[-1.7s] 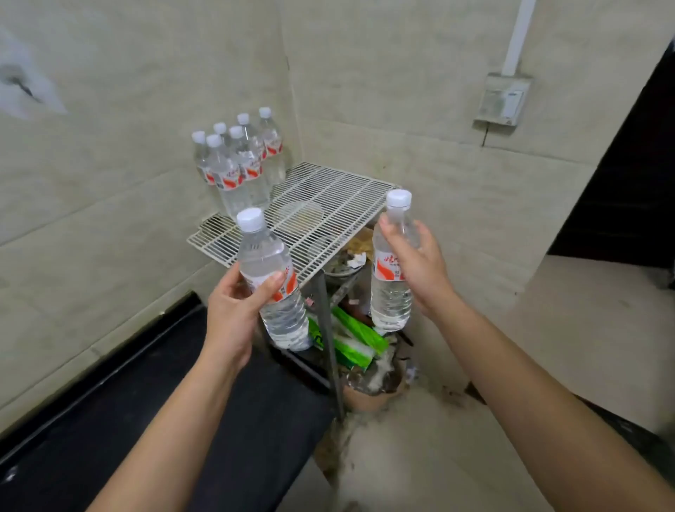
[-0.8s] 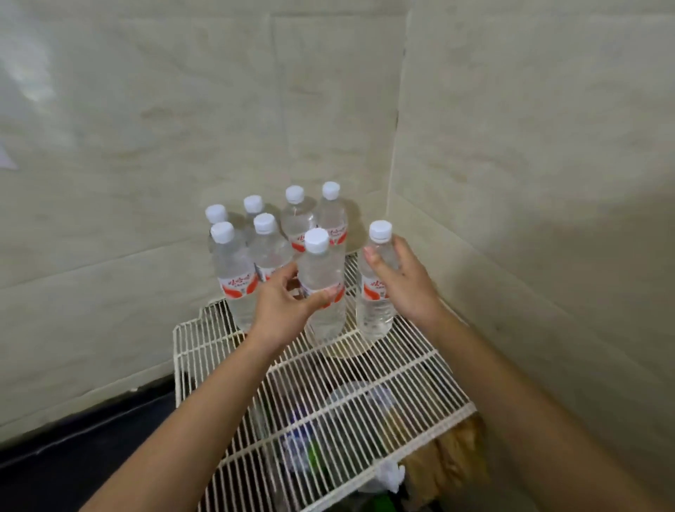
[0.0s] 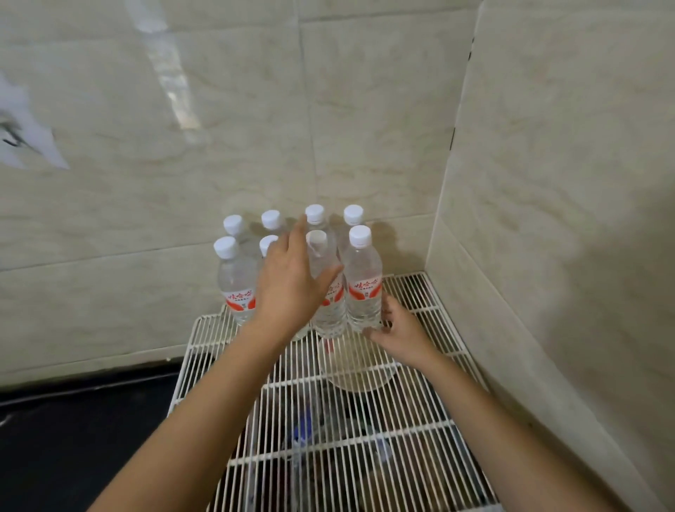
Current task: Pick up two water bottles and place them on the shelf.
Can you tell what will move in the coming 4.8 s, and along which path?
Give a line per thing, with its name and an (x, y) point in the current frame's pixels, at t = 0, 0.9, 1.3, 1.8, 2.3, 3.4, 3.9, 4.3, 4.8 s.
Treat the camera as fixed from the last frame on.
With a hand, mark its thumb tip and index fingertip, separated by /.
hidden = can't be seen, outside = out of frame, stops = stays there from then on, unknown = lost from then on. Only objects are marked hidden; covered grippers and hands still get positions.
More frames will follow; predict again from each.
left hand: (340, 267)/(305, 221) (308, 224)/(296, 201) (154, 280)/(139, 260) (174, 297)/(155, 276) (247, 286)/(215, 242) unknown
right hand: (358, 330)/(369, 293) (365, 291)/(381, 260) (353, 210)/(365, 208) (335, 195)/(341, 216) (344, 186)/(348, 203) outside outside outside outside

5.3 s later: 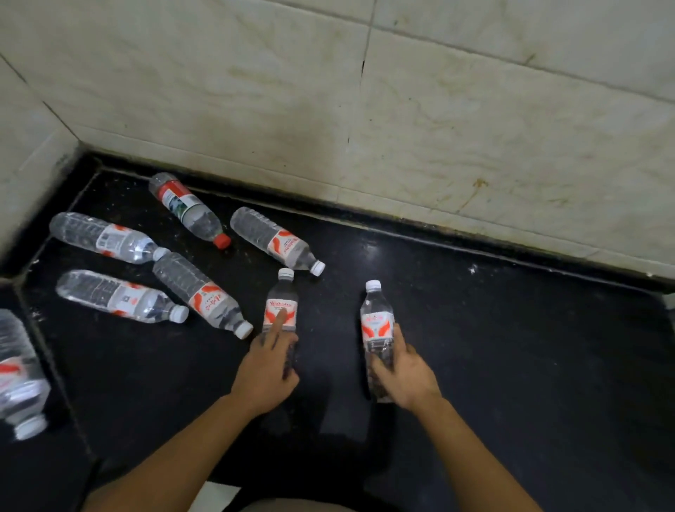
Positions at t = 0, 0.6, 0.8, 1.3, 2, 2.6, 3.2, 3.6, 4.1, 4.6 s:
clear water bottle with white cap: (280, 322) (282, 333) (311, 323) (571, 353) outside outside outside outside outside outside
clear water bottle with white cap: (378, 338) (390, 357) (411, 360) (663, 430) outside outside outside outside outside outside
left hand: (294, 372)/(296, 335) (304, 343)/(274, 332) (330, 339)/(318, 322) (624, 389)/(585, 353) outside outside outside outside outside outside
right hand: (374, 354)/(396, 327) (376, 349)/(402, 343) (401, 352)/(424, 343) (652, 440)/outside outside outside outside outside outside outside

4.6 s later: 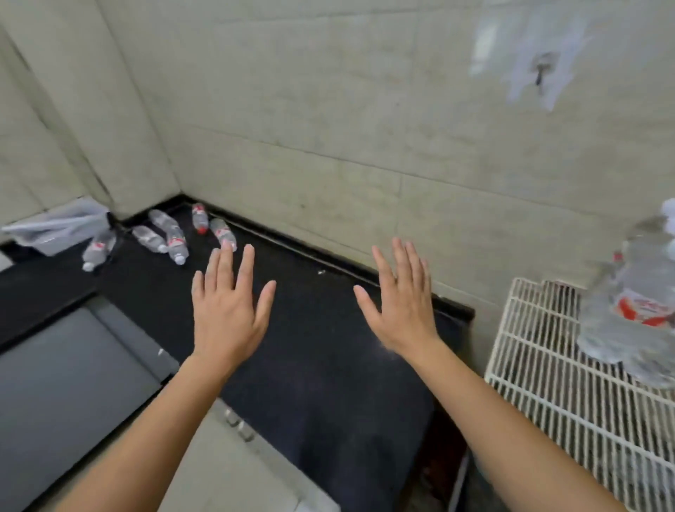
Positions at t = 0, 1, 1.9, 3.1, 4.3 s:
clear water bottle with white cap: (98, 250) (98, 250) (97, 245) (99, 229) (123, 203)
clear water bottle with white cap: (150, 240) (150, 240) (150, 238) (135, 238) (108, 206)
left hand: (268, 286)/(246, 254) (66, 238)/(52, 222) (105, 255)/(86, 246) (98, 236)/(105, 220) (131, 171)/(133, 177)
right hand: (360, 287)/(378, 249) (148, 236)/(158, 218) (147, 248)/(161, 235) (128, 220)/(141, 220) (123, 178)/(138, 190)

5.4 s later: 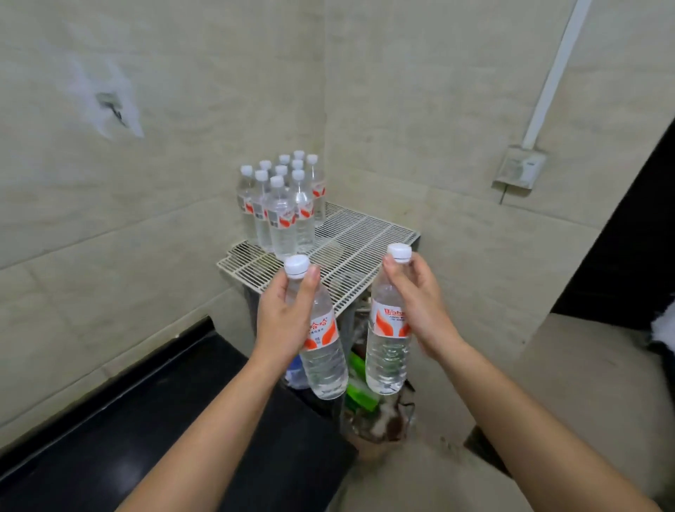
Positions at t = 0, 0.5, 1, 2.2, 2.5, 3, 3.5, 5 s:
clear water bottle with white cap: (319, 328) (336, 217) (348, 198) (325, 194) (324, 195) (324, 196) (325, 194) hidden
clear water bottle with white cap: (390, 320) (378, 211) (359, 191) (349, 184) (344, 187) (347, 191) (339, 188) hidden
left hand: (317, 266)/(317, 272) (338, 181)/(331, 181) (345, 173)/(332, 175) (325, 172)/(309, 169) stops
right hand: (385, 258)/(382, 254) (371, 173)/(369, 177) (343, 170)/(345, 173) (338, 169)/(331, 168) (332, 170)/(326, 170) (335, 174)/(325, 168) (327, 173)/(319, 165) outside

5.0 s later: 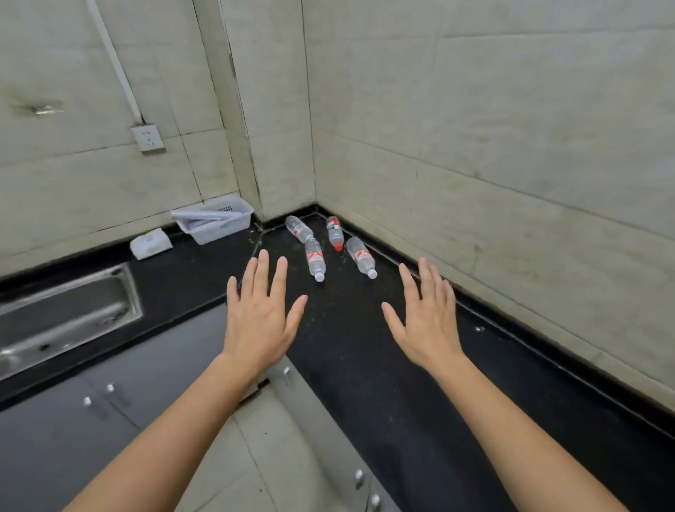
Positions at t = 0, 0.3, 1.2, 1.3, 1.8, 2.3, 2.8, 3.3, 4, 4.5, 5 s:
clear water bottle with white cap: (314, 259) (314, 259) (315, 256) (315, 258) (327, 232) (334, 250) (325, 252) (345, 218) (395, 342) outside outside
clear water bottle with white cap: (361, 257) (361, 257) (357, 247) (357, 249) (353, 237) (356, 256) (361, 264) (372, 240) (439, 473) hidden hidden
left hand: (301, 297)/(279, 266) (299, 241)/(285, 221) (315, 275)/(333, 268) (316, 275)/(329, 274) (336, 237)/(341, 232) (342, 244)/(346, 243) (341, 239)/(333, 243) (365, 184)/(370, 201) (473, 292)/(473, 315) unknown
right hand: (388, 304)/(408, 268) (359, 254)/(375, 231) (354, 268)/(376, 257) (353, 274)/(376, 262) (357, 253)/(361, 252) (363, 246)/(374, 256) (371, 250)/(379, 259) (401, 210)/(399, 222) (574, 458)/(545, 472) unknown

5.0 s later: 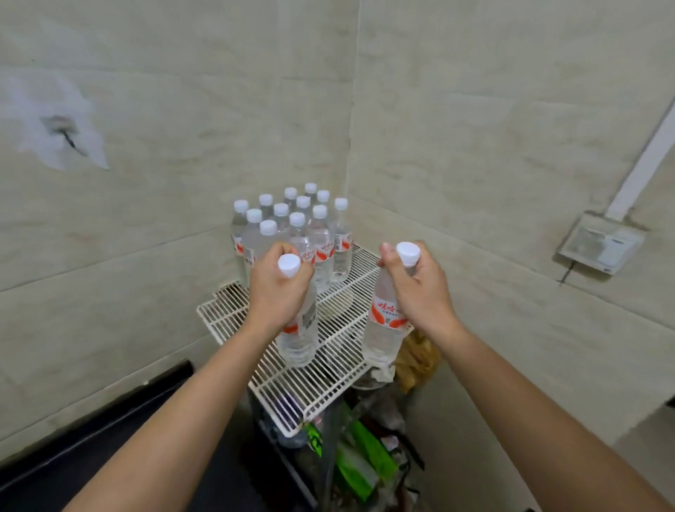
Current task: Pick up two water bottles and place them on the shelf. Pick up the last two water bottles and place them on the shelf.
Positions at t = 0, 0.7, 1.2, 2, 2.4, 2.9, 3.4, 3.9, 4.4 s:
clear water bottle with white cap: (296, 312) (306, 287) (306, 276) (284, 284) (293, 280) (293, 280) hidden hidden hidden
clear water bottle with white cap: (390, 306) (345, 270) (336, 264) (312, 273) (320, 268) (320, 268) hidden hidden hidden
left hand: (308, 263)/(299, 267) (305, 253)/(289, 253) (299, 250)/(282, 238) (302, 311)/(285, 295) (299, 290)/(267, 274) (115, 502)/outside unknown
right hand: (384, 241)/(386, 259) (328, 234)/(330, 247) (322, 230)/(317, 226) (323, 302)/(315, 276) (328, 288)/(331, 250) (208, 393)/(200, 330) unknown

